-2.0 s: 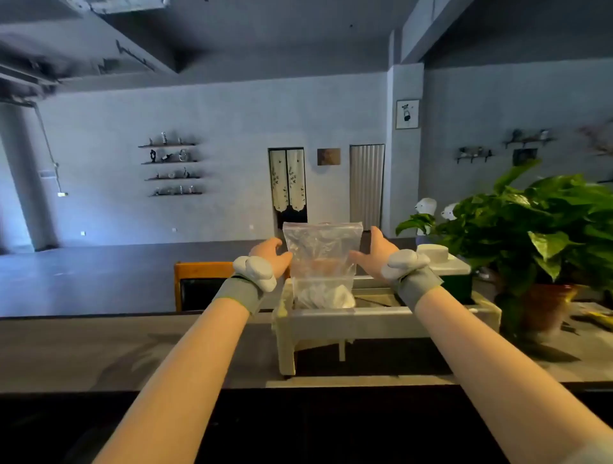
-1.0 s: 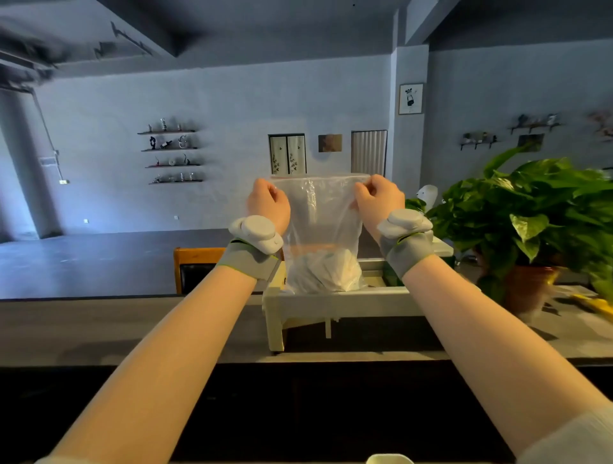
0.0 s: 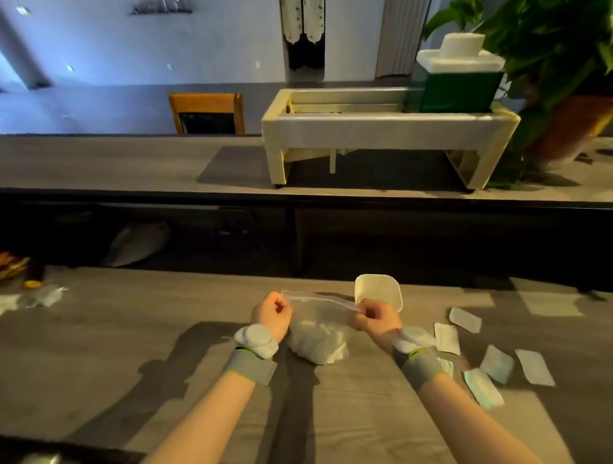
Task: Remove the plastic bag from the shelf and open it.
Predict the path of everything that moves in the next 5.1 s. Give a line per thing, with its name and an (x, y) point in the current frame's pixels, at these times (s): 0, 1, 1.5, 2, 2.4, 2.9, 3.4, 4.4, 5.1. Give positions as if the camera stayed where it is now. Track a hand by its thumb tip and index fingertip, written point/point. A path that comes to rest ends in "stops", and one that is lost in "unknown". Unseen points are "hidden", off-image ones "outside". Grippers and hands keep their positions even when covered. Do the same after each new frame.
clear plastic zip bag: (320, 327) (333, 332) (335, 338) (326, 328) (334, 321) (334, 322) (333, 331) (333, 334) (345, 318)
bunch of wet wipe packets: (319, 342) (331, 345) (332, 353) (330, 345) (333, 338) (333, 336) (327, 355) (332, 335) (340, 345)
left hand: (287, 306)/(286, 311) (327, 301)/(330, 310) (324, 311)/(330, 323) (288, 312)/(286, 322) (296, 326)/(300, 327) (321, 322)/(312, 308) (306, 343)/(303, 334) (307, 337)/(311, 334) (314, 279)/(314, 287)
right hand: (353, 319)/(354, 323) (327, 316)/(333, 313) (336, 315)/(335, 320) (381, 296)/(382, 300) (371, 340)/(366, 340) (323, 358)/(341, 334) (333, 347)/(344, 337) (360, 328)/(359, 331) (367, 264)/(372, 273)

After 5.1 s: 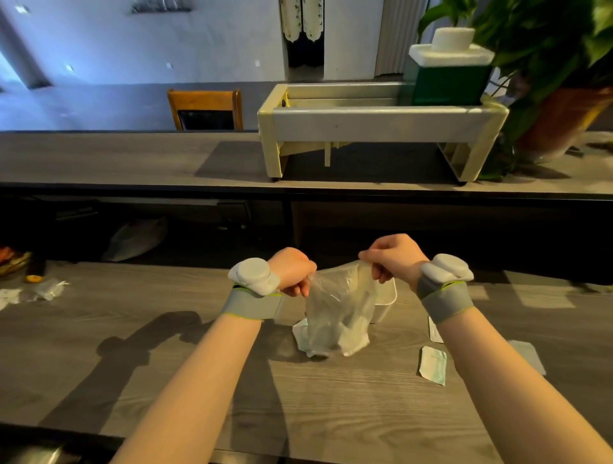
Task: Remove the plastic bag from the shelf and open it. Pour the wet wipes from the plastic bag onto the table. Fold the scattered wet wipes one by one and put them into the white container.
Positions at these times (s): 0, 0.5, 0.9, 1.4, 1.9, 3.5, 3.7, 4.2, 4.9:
clear plastic zip bag: (339, 306) (331, 280) (322, 277) (269, 274) (248, 309) (252, 303) stops
bunch of wet wipe packets: (335, 335) (344, 346) stops
white and teal wet wipe packet: (367, 295) (367, 295) (367, 295) (367, 295) (367, 295) hidden hidden (371, 264) (361, 241)
white and teal wet wipe packet: hidden hidden hidden hidden hidden hidden hidden (377, 267) (399, 242)
left hand: (309, 269)/(309, 277) (308, 251)/(308, 260) (304, 253)/(305, 258) (243, 295)/(247, 292) (230, 343)/(229, 345) (362, 310)/(357, 276) (363, 306)/(357, 273) (363, 274)/(347, 254) (351, 239)/(355, 241)
right hand: (361, 254)/(365, 263) (353, 235)/(357, 246) (341, 238)/(345, 244) (294, 309)/(284, 298) (277, 358)/(270, 341) (358, 294)/(361, 289) (359, 296)/(361, 292) (385, 263)/(386, 268) (402, 234)/(401, 239)

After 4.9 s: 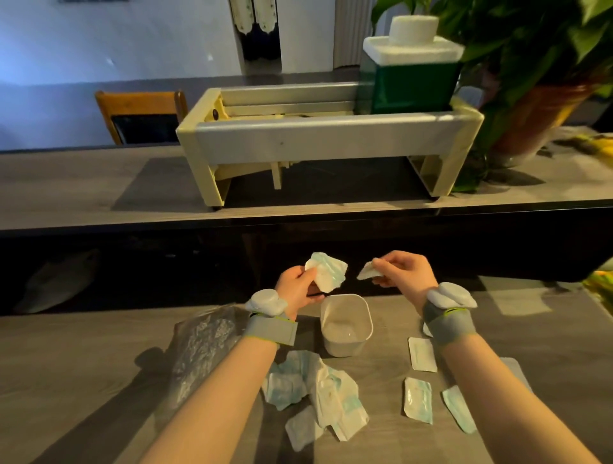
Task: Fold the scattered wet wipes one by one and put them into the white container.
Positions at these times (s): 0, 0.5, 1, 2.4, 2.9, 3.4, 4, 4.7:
white and teal wet wipe packet: (327, 272) (334, 279) (327, 270) (336, 321) (339, 325) stops
white and teal wet wipe packet: (370, 271) (361, 263) (332, 275) (340, 324) hidden hidden hidden hidden
left hand: (316, 269)/(320, 272) (327, 271)/(327, 281) (326, 271)/(326, 275) (341, 353)/(320, 295) unknown
right hand: (373, 261)/(372, 266) (365, 269)/(369, 259) (327, 283)/(326, 275) (344, 307)/(350, 310) unknown

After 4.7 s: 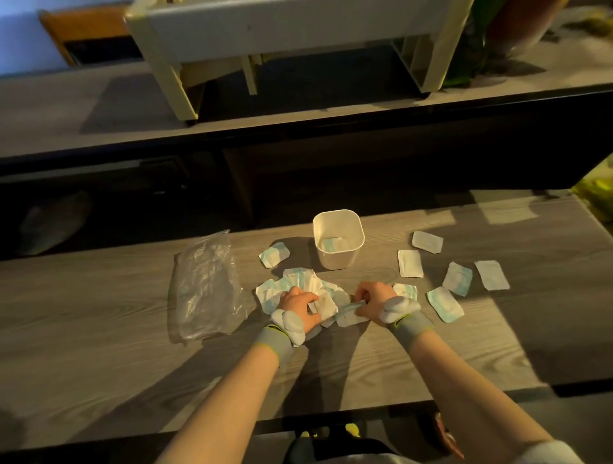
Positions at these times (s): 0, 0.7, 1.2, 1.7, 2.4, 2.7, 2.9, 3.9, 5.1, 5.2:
white and teal wet wipe packet: (324, 305) (254, 276) (234, 281) (246, 268) (268, 258) (270, 264) (272, 264) (331, 227) (332, 252) (332, 252)
white and teal wet wipe packet: hidden hidden (280, 296) (298, 272) (298, 253) (286, 254) (278, 257) (335, 231) hidden hidden
left hand: (318, 313)/(315, 296) (241, 280)/(244, 276) (222, 286)/(228, 286) (235, 271)/(238, 271) (266, 262)/(270, 259) (270, 266)/(273, 260) (275, 268)/(276, 261) (337, 265)/(307, 221) (334, 274)/(315, 231) (324, 269)/(303, 238)
right hand: (358, 308)/(357, 301) (293, 289)/(296, 287) (282, 304)/(283, 290) (297, 283)/(293, 272) (297, 258)/(294, 245) (292, 266)/(288, 234) (279, 268)/(281, 239) (336, 218)/(335, 212) (329, 222)/(319, 223) (322, 221)/(311, 222)

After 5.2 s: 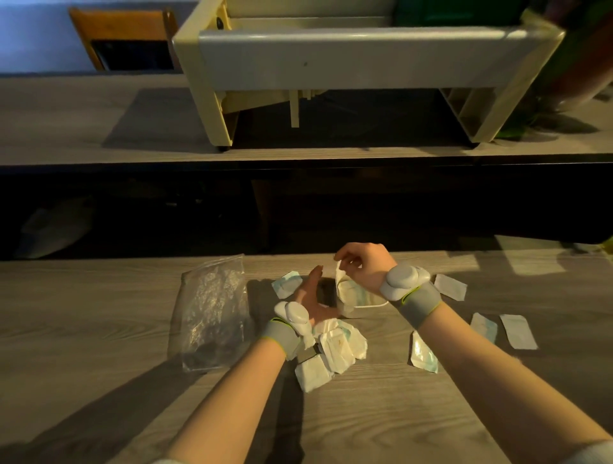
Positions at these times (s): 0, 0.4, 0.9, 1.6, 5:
white and teal wet wipe packet: hidden (295, 326) (286, 328) (289, 288) (353, 291)
left hand: (343, 311)/(321, 271) (274, 321)/(276, 312) (271, 333)/(270, 325) (274, 292)/(279, 294) unknown
right hand: (348, 261)/(334, 260) (302, 329)/(303, 317) (291, 336)/(301, 321) (323, 319)/(326, 303) (284, 277)/(283, 265)

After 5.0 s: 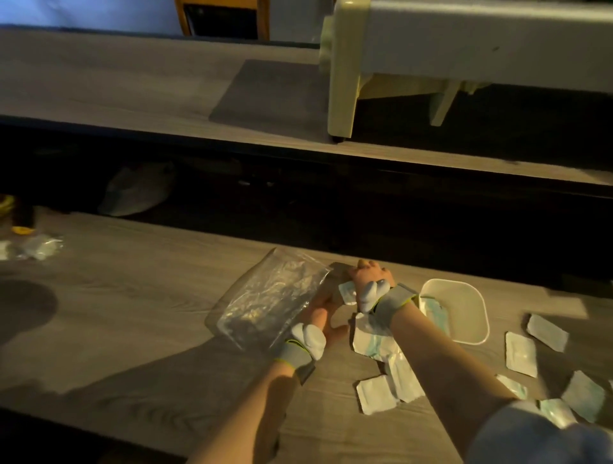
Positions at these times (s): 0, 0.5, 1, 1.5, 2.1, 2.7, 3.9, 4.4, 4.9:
white and teal wet wipe packet: (349, 292) (352, 299) (354, 297) (318, 306) (347, 290) (424, 291) (430, 310) (435, 313) (440, 316)
white and teal wet wipe packet: (369, 335) (369, 335) (369, 335) (359, 328) (387, 285) (421, 282) (429, 306) hidden hidden
right hand: (354, 282)/(352, 268) (361, 288)/(359, 272) (349, 312)/(357, 298) (365, 329)/(364, 306) (393, 284)/(404, 281) (439, 285)/(454, 251) (443, 308)/(447, 298) unknown

